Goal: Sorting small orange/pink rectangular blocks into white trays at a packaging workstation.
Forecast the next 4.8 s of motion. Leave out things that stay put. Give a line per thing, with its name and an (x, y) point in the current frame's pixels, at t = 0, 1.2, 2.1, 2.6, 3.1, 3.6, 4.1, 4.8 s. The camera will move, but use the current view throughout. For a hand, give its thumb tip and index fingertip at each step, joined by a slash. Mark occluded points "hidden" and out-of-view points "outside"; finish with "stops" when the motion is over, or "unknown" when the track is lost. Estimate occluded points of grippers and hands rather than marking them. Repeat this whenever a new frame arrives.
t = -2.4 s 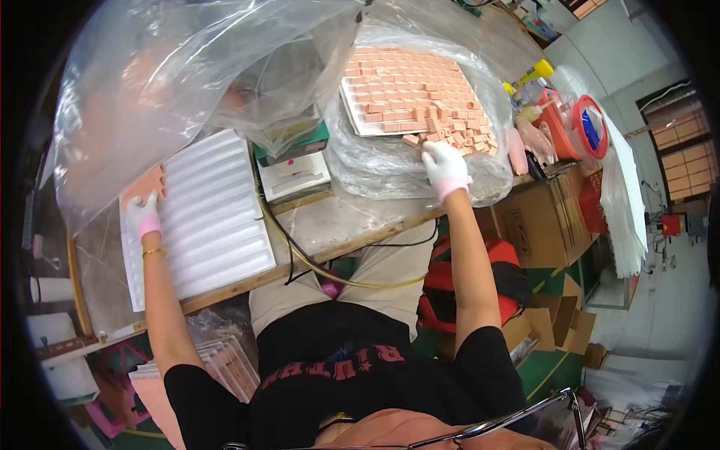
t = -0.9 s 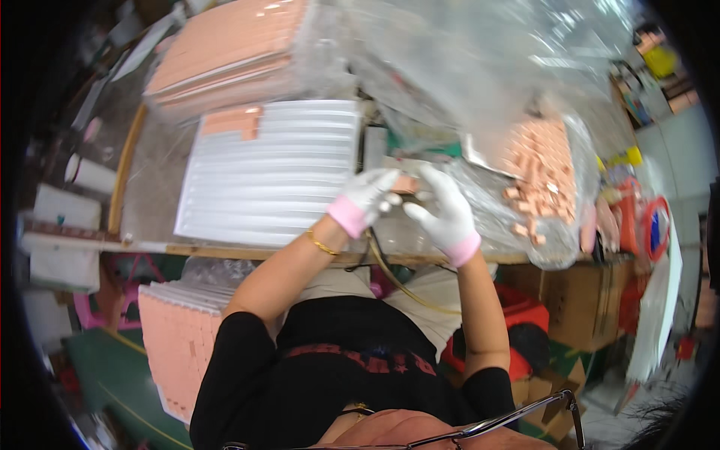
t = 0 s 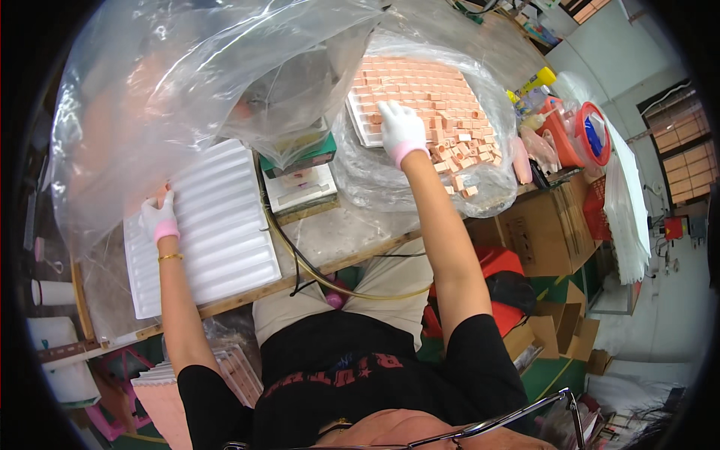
small pink block: hidden hidden (233, 191) (322, 203) (319, 164) (298, 171) hidden hidden
small pink block: hidden hidden hidden hidden hidden (156, 194) (303, 198) (317, 166)
left hand: (173, 191)/(160, 203) (205, 181)/(202, 171) (238, 200)/(236, 184) (315, 217)/(305, 177) (157, 193)/(156, 183) (160, 199)/(154, 196) (307, 216)/(297, 200) (161, 183)/(160, 176)
right hand: (383, 121)/(381, 107) (321, 176)/(329, 163) (363, 157)/(363, 145) (324, 214)/(314, 185) (316, 173)/(324, 162) (417, 161)/(416, 156) (311, 195)/(305, 175) (303, 175)/(309, 160)

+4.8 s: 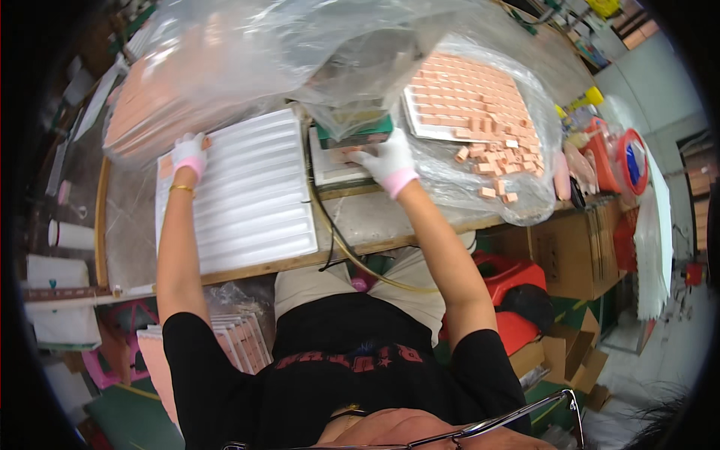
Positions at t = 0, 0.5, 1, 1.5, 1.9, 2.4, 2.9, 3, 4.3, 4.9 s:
small pink block: hidden hidden hidden hidden hidden (284, 156) (353, 185) (355, 179) (354, 149) (354, 149)
small pink block: (364, 150) (343, 153) hidden hidden hidden hidden hidden hidden hidden hidden
small pink block: hidden (225, 138) (347, 190) (368, 150) (360, 151) (350, 154) hidden hidden hidden hidden
left hand: (201, 144)/(201, 138) (228, 142)/(222, 132) (344, 201)/(349, 172) (249, 159)/(249, 136) (190, 151)/(187, 148) (292, 165)/(284, 151) (356, 201)/(351, 176) (358, 194)/(351, 172) (301, 152)/(296, 129) (305, 154)/(302, 131)
right hand: (350, 155)/(358, 142) (452, 155)/(462, 157) (358, 199)/(346, 173) (370, 162)/(379, 154) (380, 153)/(386, 140) (476, 156)/(479, 149) (366, 198)/(356, 177) (363, 200)/(358, 172) (354, 155)/(354, 137) (353, 156)/(353, 139)

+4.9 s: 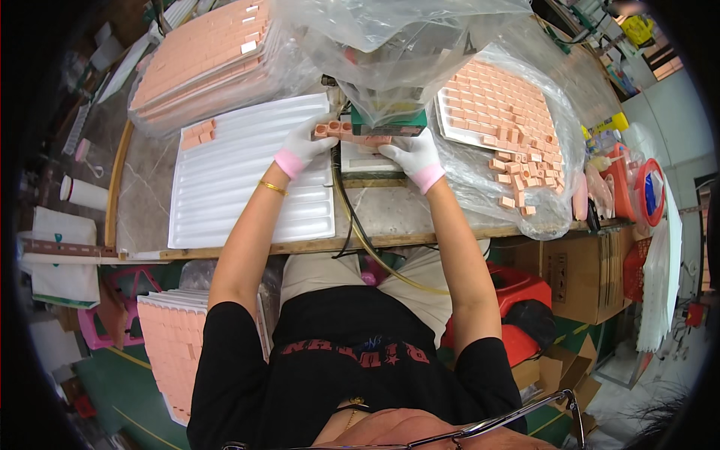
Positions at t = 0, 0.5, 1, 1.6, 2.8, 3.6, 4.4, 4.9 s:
row of three pink blocks: (333, 129) (338, 153) (354, 186) (336, 209) (331, 204) (365, 227) (353, 236) (198, 408)
small pink block: (356, 138) (367, 156) (380, 194) (375, 192) (375, 192) hidden hidden hidden
small pink block: (370, 139) (381, 160) (390, 200) (395, 205) (394, 210) (375, 196) (360, 200) hidden
small pink block: (385, 141) (394, 164) (402, 203) hidden (407, 210) hidden hidden hidden
left hand: (335, 140)/(334, 117) (350, 168)/(348, 147) (362, 199)/(361, 183) (345, 218)/(344, 202) (337, 219)/(337, 200) (370, 233)/(378, 216) (363, 237)/(364, 222) (204, 400)/(198, 397)
right hand: (383, 148)/(384, 131) (374, 173)/(382, 156) (388, 212)/(394, 197) (391, 183)/(391, 177) (399, 173)/(398, 163) (398, 206)/(400, 183) (385, 211)/(381, 191) (408, 191)/(406, 172)

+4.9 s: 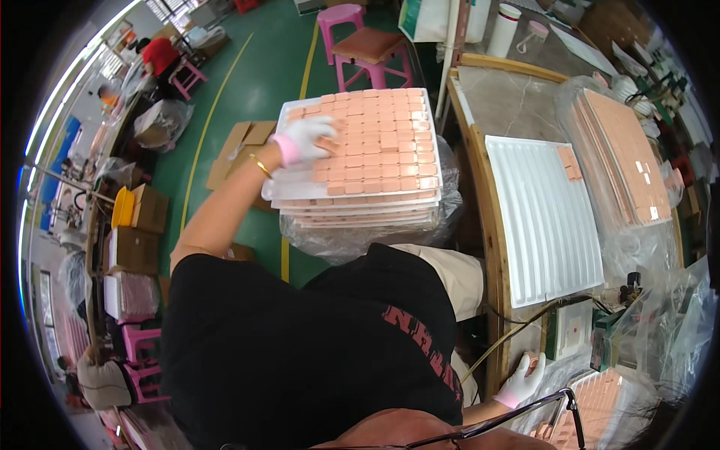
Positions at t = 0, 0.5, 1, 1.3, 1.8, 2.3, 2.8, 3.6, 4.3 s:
row of three pink blocks: (326, 144) (301, 152) (305, 174) (307, 178) (303, 178) (299, 178) stops
left hand: (332, 151)/(336, 145) (298, 154)/(301, 148) (306, 182)/(303, 159) (308, 185)/(305, 162) (318, 170)/(313, 154) (323, 165)/(321, 154) (387, 200)/(396, 199) (303, 157)/(299, 150) (272, 139)/(291, 128)
right hand: (525, 359)/(539, 355) (524, 358)/(538, 354) (525, 358)/(539, 354) (525, 358)/(540, 355) (529, 360)/(543, 358) (538, 361)/(552, 361) (384, 207)/(390, 185) (313, 194)/(308, 179) (320, 194)/(317, 181)

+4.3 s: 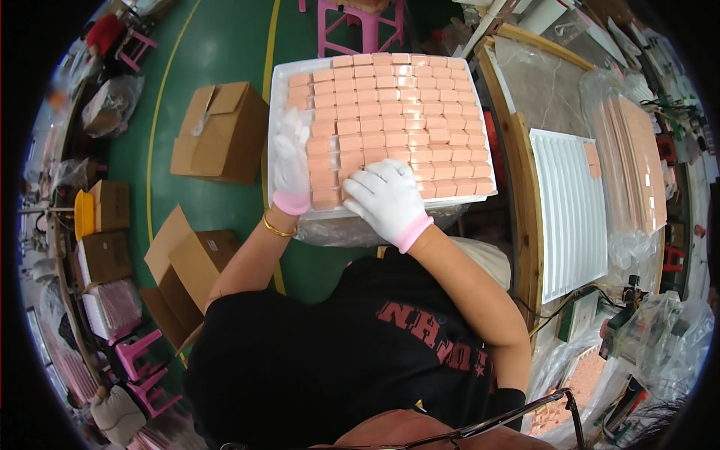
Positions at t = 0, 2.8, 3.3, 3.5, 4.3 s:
small pink block: hidden hidden hidden (586, 162) (564, 333)
left hand: (279, 130)/(299, 107) (570, 307)/(566, 308) (579, 149)/(569, 131) (594, 163)/(587, 146) (570, 318)/(559, 324)
right hand: (354, 202)/(352, 187) (567, 328)/(575, 331) (574, 338)/(579, 341) (543, 385)/(548, 380) (564, 334)/(575, 333)

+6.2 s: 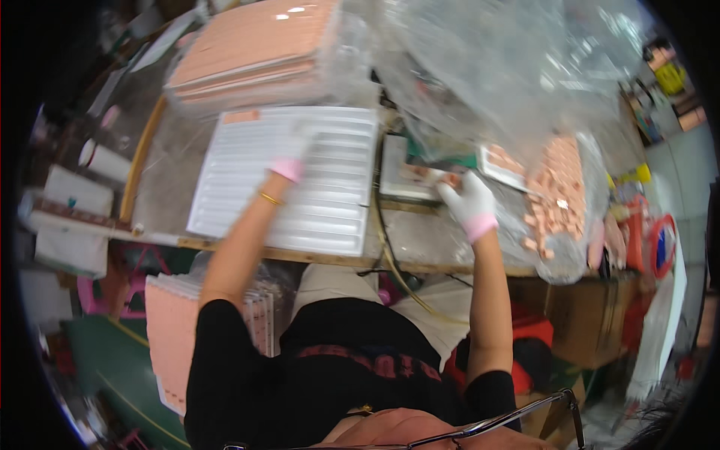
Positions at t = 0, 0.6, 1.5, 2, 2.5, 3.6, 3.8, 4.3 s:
small pink block: hidden (252, 114) (420, 200) (435, 173) (440, 175) hidden hidden hidden
bunch of pink blocks: hidden hidden hidden (398, 147) (395, 148) (270, 221) (166, 319) (156, 372)
left hand: (318, 137)/(319, 127) (249, 118)/(247, 109) (412, 197)/(418, 191) (378, 157)/(372, 128) (397, 163)/(391, 138) (279, 240)/(271, 218) (176, 320)/(164, 309) (159, 374)/(153, 368)
right hand: (441, 185)/(455, 185) (516, 200)/(520, 195) (418, 218)/(427, 186) (423, 172)/(431, 168) (428, 182)/(437, 174) (400, 229)/(397, 216) (406, 225)/(399, 225) (405, 216)/(399, 222)

